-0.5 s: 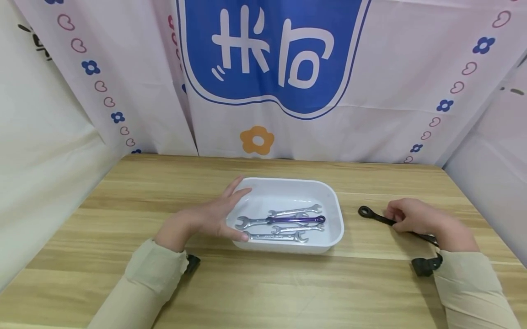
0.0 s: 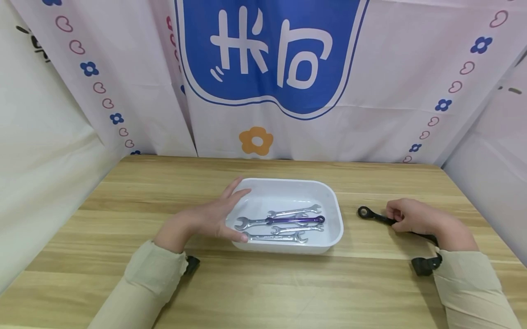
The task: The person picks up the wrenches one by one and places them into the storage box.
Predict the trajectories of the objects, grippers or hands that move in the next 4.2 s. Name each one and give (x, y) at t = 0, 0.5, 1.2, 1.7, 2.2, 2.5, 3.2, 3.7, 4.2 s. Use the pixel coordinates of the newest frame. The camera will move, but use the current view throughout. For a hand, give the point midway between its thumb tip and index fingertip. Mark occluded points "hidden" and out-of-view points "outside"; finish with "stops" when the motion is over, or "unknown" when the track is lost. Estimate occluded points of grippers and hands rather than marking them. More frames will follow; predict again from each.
black ratchet wrench: (399, 226) (401, 225) (397, 217) (393, 211) (386, 204) (370, 201) (321, 193) (296, 191) (285, 198)
right hand: (385, 223) (380, 222) (375, 214) (373, 210) (366, 203) (350, 201) (304, 194) (278, 192) (266, 199)

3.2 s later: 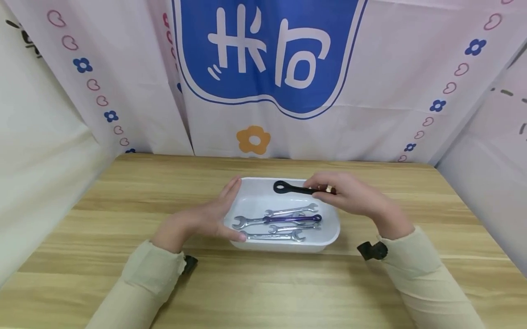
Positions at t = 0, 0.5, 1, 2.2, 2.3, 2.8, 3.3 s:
black ratchet wrench: (319, 193) (294, 191) (283, 198) (286, 206) stops
right hand: (302, 193) (276, 191) (264, 199) (266, 208) stops

